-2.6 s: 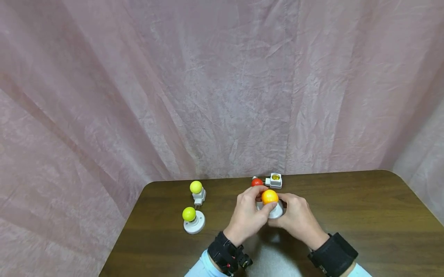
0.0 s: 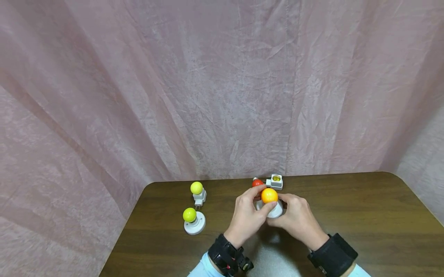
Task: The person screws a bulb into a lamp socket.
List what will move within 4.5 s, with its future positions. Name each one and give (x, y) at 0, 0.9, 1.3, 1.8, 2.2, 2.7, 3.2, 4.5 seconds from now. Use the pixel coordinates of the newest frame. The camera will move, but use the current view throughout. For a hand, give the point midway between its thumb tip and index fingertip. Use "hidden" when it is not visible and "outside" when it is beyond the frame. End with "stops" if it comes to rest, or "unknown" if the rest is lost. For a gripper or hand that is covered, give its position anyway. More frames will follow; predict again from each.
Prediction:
orange light bulb: (269, 196) (269, 199) (275, 195) (271, 201) (271, 209) (258, 208) (227, 215) (218, 211)
round white lamp socket: (273, 209) (273, 211) (276, 207) (272, 213) (270, 218) (260, 218) (231, 225) (220, 223)
left hand: (270, 194) (269, 197) (259, 196) (264, 206) (268, 213) (259, 214) (230, 224) (219, 221)
right hand: (268, 207) (265, 213) (271, 206) (268, 212) (266, 217) (267, 213) (274, 201) unknown

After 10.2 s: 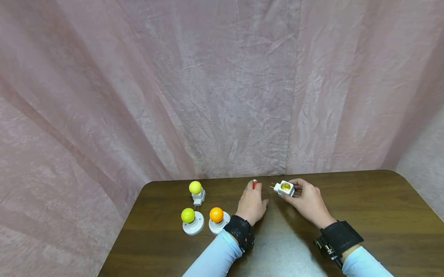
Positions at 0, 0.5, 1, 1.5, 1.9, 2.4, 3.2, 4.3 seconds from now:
red light bulb: (255, 185) (253, 188) (250, 192) (255, 186) (262, 187) (264, 189) (265, 193) (265, 194)
white plug-in lamp socket: (285, 189) (281, 191) (278, 193) (273, 197) (273, 199) stops
left hand: (262, 192) (257, 200) (252, 190) (256, 182) (262, 183) (266, 186) (267, 191) (266, 190)
right hand: (283, 189) (280, 191) (276, 193) (271, 198) (269, 200) (267, 200) stops

